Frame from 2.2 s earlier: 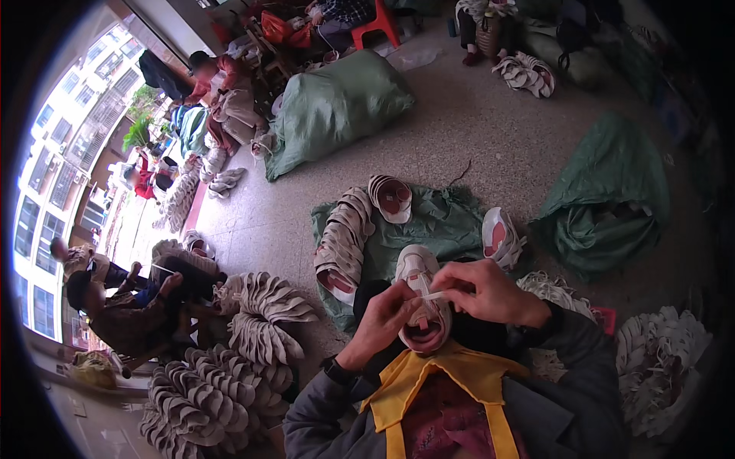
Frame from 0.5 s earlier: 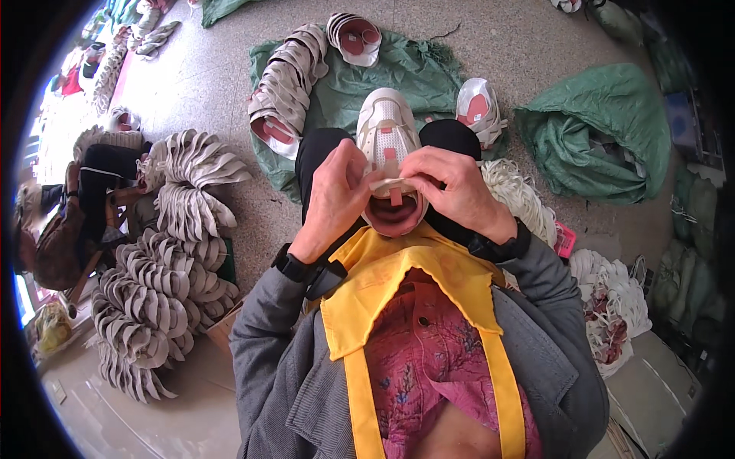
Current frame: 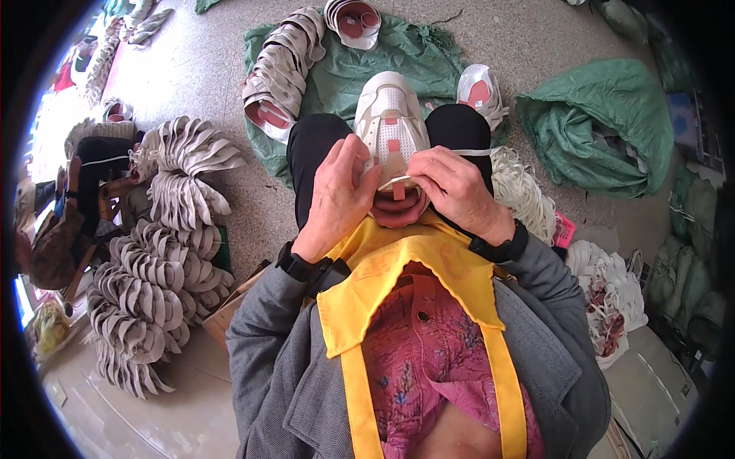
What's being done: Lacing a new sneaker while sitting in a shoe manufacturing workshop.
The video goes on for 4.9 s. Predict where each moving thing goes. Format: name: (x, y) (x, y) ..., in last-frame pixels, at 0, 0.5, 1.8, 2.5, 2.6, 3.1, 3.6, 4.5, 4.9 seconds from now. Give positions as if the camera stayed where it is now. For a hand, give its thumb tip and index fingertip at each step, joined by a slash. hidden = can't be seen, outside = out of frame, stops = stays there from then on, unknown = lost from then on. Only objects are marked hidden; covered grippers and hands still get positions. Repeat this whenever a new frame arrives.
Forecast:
white flat shoelace: (394, 180) (415, 163) (400, 119) (398, 119) stops
left hand: (375, 165)/(363, 159) (379, 167)/(364, 160) (386, 124)/(371, 120) (386, 124)/(372, 120) (386, 124)/(371, 120) (385, 124)/(369, 120) (385, 125)/(369, 121) (370, 121)/(364, 119) (378, 123)/(372, 118)
right hand: (417, 176)/(417, 169) (421, 163)/(424, 159) (412, 120)/(417, 118) (410, 116)/(414, 113) (411, 115)/(413, 114) (404, 113)/(405, 111) stops

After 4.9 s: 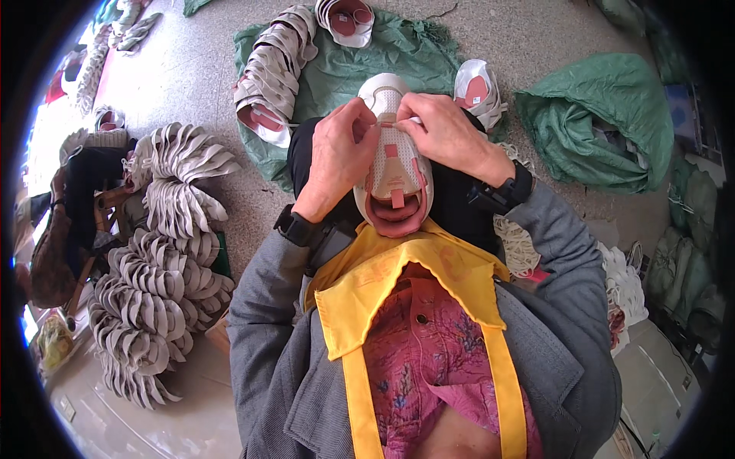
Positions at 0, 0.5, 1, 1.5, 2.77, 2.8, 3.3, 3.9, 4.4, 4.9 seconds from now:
left hand: (375, 128)/(368, 122) (376, 125)/(368, 121) (372, 130)/(366, 123) (373, 120)/(370, 114) (356, 120)/(357, 111) (356, 120)/(357, 111) (273, 135)/(267, 133) (184, 172)/(180, 173) (140, 195)/(138, 197) (152, 203)/(151, 203)
right hand: (399, 120)/(406, 113) (395, 118)/(399, 110) (394, 124)/(401, 114) (390, 118)/(395, 109) (431, 110)/(428, 104) (432, 109)/(428, 103) (495, 98)/(486, 92) (530, 127)/(522, 120) (557, 139)/(551, 135) (608, 184)/(606, 179)

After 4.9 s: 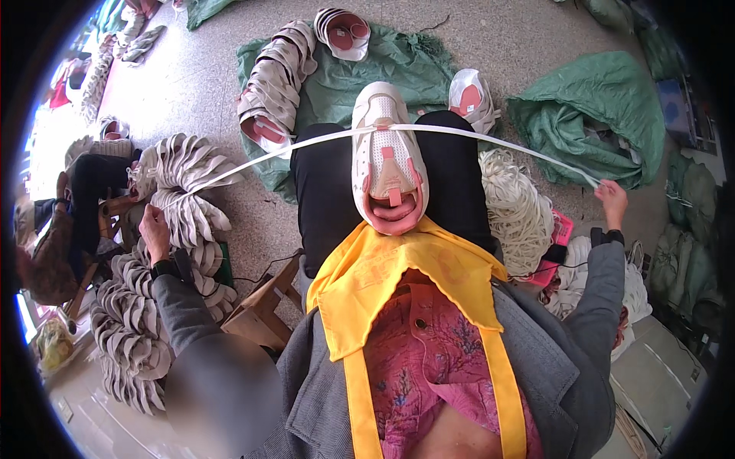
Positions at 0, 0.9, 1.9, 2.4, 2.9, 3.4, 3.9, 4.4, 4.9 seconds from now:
left hand: (157, 210)/(155, 210) (137, 221)/(135, 221) (316, 181)/(309, 188) (348, 140)/(343, 140) (352, 137)/(348, 137) (353, 125)/(347, 128) (353, 131)/(345, 131) (367, 126)/(356, 124) (363, 130)/(354, 126)
right hand: (603, 183)/(601, 178) (624, 203)/(623, 201) (464, 158)/(453, 156) (410, 118)/(411, 113) (403, 122)/(402, 113) (398, 126)/(404, 120) (399, 126)/(400, 121) (399, 126)/(401, 120) (401, 123)/(408, 116)

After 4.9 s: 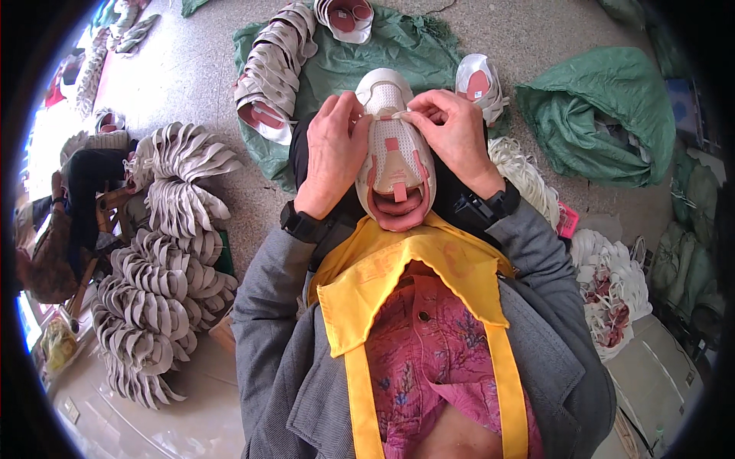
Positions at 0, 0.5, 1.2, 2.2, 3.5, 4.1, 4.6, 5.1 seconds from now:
white flat shoelace: (392, 116) (393, 115) (398, 121) (386, 117) (378, 121) (404, 178) (439, 126) (419, 85)
white and pink sneaker: (393, 149) (395, 149) (397, 150) (397, 149) (392, 152) (392, 149) (395, 185) (395, 185)
left hand: (366, 118)/(356, 113) (394, 123)/(364, 110) (398, 130)/(372, 106) (376, 139)/(366, 114) (367, 133)/(368, 119) (366, 121)/(363, 112) (423, 130)/(414, 124) (414, 99)/(415, 105)
right hand: (407, 111)/(414, 104) (417, 133)/(416, 111) (425, 126)/(418, 115) (413, 127)/(411, 120) (386, 130)/(385, 121) (448, 195)/(464, 196) (462, 115)/(464, 103) (437, 56)/(421, 39)

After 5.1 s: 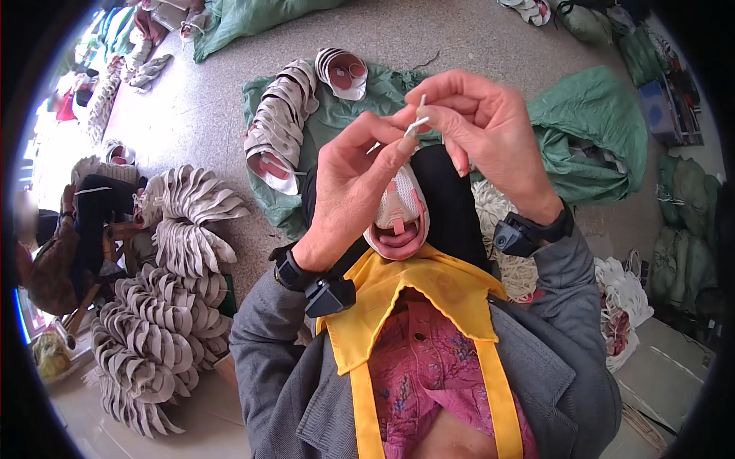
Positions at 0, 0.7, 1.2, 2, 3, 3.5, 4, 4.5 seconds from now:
white flat shoelace: (411, 131) (399, 124) (391, 120) (401, 148) (449, 111) (464, 101) (457, 160) (373, 182)
left hand: (408, 142)/(409, 147) (391, 128)/(384, 143) (380, 118)/(385, 126) (399, 183)/(391, 149) (384, 167)/(383, 148) (392, 147)/(401, 143) (371, 195)/(360, 191) (279, 245)/(266, 251)
right hand: (422, 108)/(411, 97) (406, 104)/(391, 94) (402, 102)/(386, 95) (405, 104)/(399, 112) unknown

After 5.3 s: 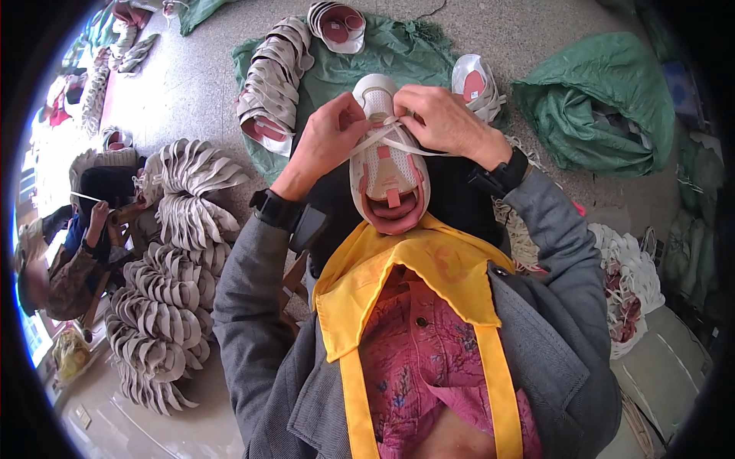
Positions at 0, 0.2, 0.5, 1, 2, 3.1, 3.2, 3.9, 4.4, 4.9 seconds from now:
left hand: (367, 124)/(358, 119) (366, 124)/(358, 120) (363, 123)/(356, 121) (366, 127)/(358, 125) (348, 133)/(341, 131) (350, 123)/(343, 114) (350, 125)/(343, 115) (360, 133)/(354, 123) (366, 143)/(356, 140) (313, 176)/(304, 168)
right hand: (405, 116)/(407, 111) (410, 118)/(414, 110) (410, 119)/(409, 111) (402, 118)/(402, 114) (400, 103)/(398, 105) (401, 89)/(401, 98) (404, 90)/(405, 98) (473, 163)/(485, 164) (412, 147)/(422, 137) (403, 149)/(415, 141)

